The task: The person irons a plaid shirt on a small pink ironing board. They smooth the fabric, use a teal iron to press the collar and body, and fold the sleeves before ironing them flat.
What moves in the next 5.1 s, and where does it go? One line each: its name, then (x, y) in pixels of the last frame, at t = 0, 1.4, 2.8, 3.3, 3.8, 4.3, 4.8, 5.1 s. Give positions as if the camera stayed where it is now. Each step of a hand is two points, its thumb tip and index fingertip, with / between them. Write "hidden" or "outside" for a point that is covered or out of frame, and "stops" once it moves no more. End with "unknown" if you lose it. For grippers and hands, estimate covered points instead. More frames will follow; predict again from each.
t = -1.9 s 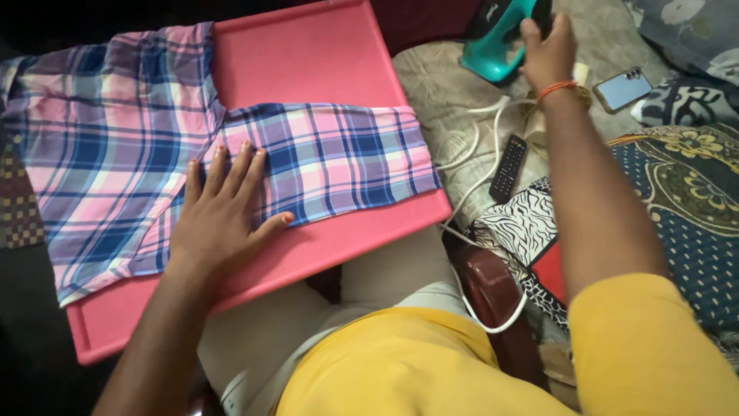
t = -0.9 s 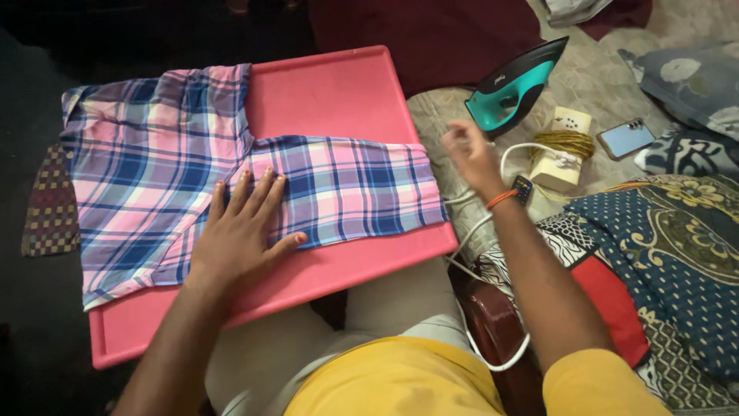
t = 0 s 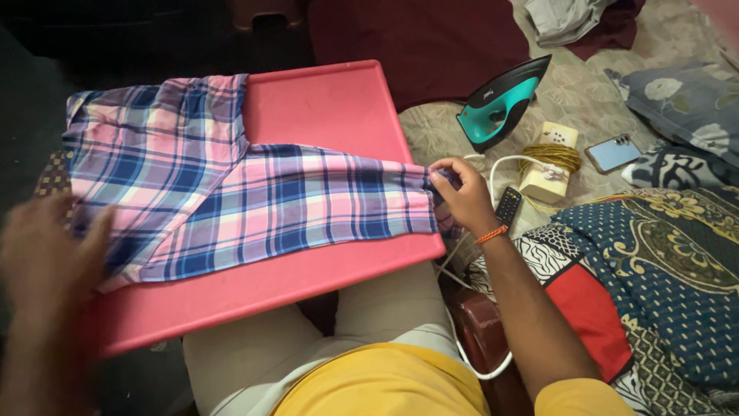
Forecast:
pink and blue plaid shirt: (214, 185) (135, 259) (248, 250) (247, 247) (253, 245) stops
right hand: (433, 177)/(433, 171) (347, 191)/(340, 181) (332, 226)/(323, 196) (327, 237)/(320, 191) (322, 248)/(313, 186) (299, 239)/(286, 202) (306, 246)/(287, 209) (308, 256)/(286, 207)

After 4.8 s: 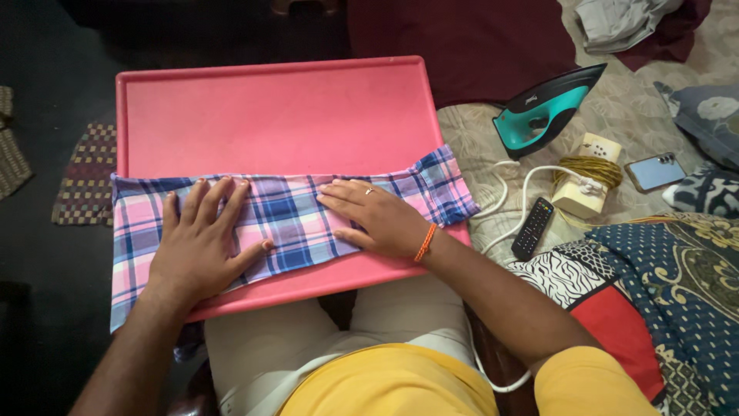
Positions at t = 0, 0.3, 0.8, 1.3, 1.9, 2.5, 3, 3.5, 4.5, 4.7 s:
pink and blue plaid shirt: (283, 224) (284, 224) (280, 223) (273, 220) (272, 221) (272, 217) (246, 223) (251, 227) (244, 227) (245, 228)
left hand: (268, 248)/(241, 186) (266, 249)/(240, 186) (260, 257)/(233, 190) (243, 258)/(219, 189) (246, 258)/(220, 187) (282, 257)/(260, 188) (376, 179)/(369, 150) (405, 152)/(401, 146) stops
right hand: (337, 236)/(321, 197) (338, 246)/(320, 195) (356, 248)/(342, 191) (373, 216)/(368, 165) (396, 201)/(399, 152) (401, 181)/(406, 154) (411, 174)/(422, 141) (417, 204)/(433, 181) (423, 201)/(428, 185) (422, 203)/(423, 188)

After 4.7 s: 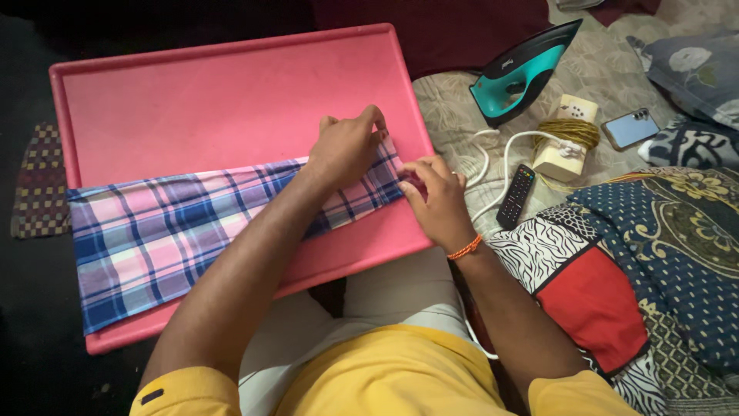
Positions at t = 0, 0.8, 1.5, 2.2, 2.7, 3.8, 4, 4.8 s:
teal and black iron: (520, 75) (520, 75) (520, 75) (525, 83) (516, 83) (399, 189) (404, 189) (388, 192)
left hand: (381, 136)/(378, 128) (383, 178)/(377, 148) (392, 204)/(375, 144) (392, 204)/(375, 147) (392, 205)/(374, 145) (347, 150)/(318, 104) (348, 151)/(315, 103) (305, 212)/(291, 174)
right hand: (401, 187)/(401, 170) (395, 192)/(395, 169) (378, 214)/(391, 157) (522, 100)/(568, 91) (513, 100)/(542, 85) (405, 157)/(395, 126) (407, 158)/(396, 125) (388, 162)/(381, 129)

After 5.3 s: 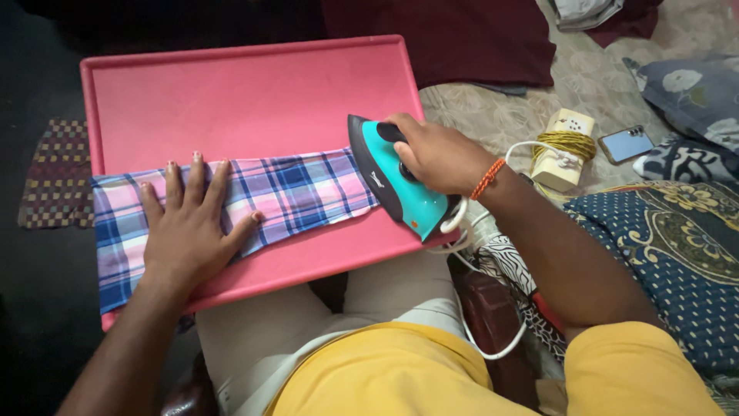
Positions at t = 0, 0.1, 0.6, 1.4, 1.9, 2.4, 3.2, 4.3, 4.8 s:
teal and black iron: (401, 176) (403, 178) (396, 170) (385, 154) (313, 201) (305, 199) (304, 203) (288, 197) (279, 188)
left hand: (256, 217)/(222, 163) (258, 218)/(223, 163) (260, 221)/(223, 165) (226, 236)/(183, 183) (208, 231)/(170, 183) (202, 228)/(169, 184) (215, 207)/(169, 180) (212, 207)/(175, 164) (216, 210)/(181, 166)
right hand: (398, 148)/(391, 120) (400, 149)/(392, 122) (391, 142)/(385, 117) (390, 147)/(369, 112) (315, 198)/(303, 171) (302, 199)/(291, 174) (287, 201)/(284, 173) (278, 188)/(281, 164) (267, 168)/(282, 146)

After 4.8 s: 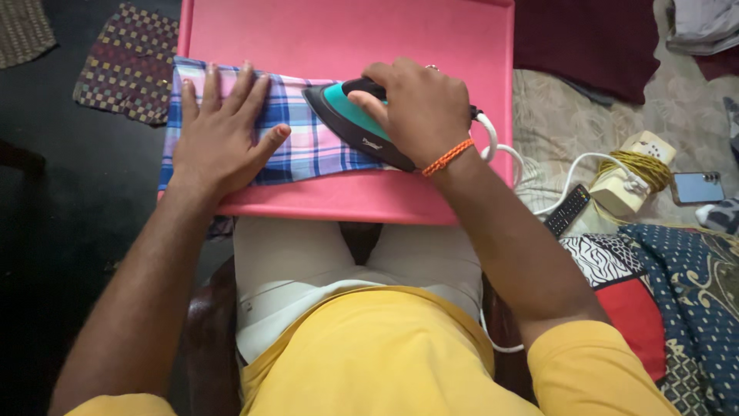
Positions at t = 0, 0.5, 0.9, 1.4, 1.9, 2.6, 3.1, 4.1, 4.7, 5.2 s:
teal and black iron: (369, 120) (374, 123) (349, 115) (376, 121) (369, 153) (469, 113) (450, 116) (444, 130) (419, 126) (433, 121)
left hand: (288, 130)/(261, 76) (298, 152)/(267, 78) (301, 168)/(262, 75) (284, 136)/(262, 76) (271, 125)/(262, 79) (335, 147)/(301, 74) (346, 162)/(314, 82) (299, 149)/(273, 79) (303, 148)/(281, 79) (299, 149)/(278, 81)
right hand: (354, 99)/(373, 81) (359, 105)/(374, 83) (330, 90)/(354, 73) (356, 104)/(372, 86) (351, 151)/(356, 122) (476, 82)/(472, 51) (450, 86)/(452, 58) (442, 107)/(442, 82) (411, 105)/(409, 84) (424, 98)/(423, 77)

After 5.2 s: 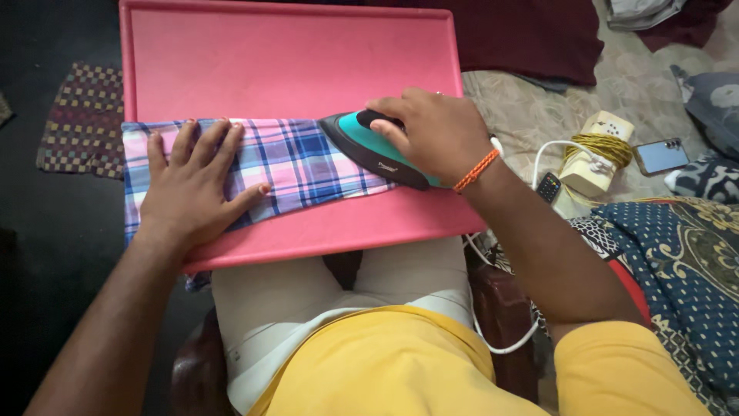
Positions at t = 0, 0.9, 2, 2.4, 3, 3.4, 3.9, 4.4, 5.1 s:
teal and black iron: (387, 147) (393, 170) (387, 145) (352, 149) (378, 149) (347, 144) (381, 149) (350, 177) (358, 161)
right hand: (374, 127)/(371, 106) (382, 163)/(372, 140) (371, 131)/(372, 109) (332, 135)/(336, 114) (362, 134)/(363, 108) (329, 131)/(337, 107) (374, 143)/(372, 118) (339, 177)/(337, 148) (339, 156)/(344, 130)

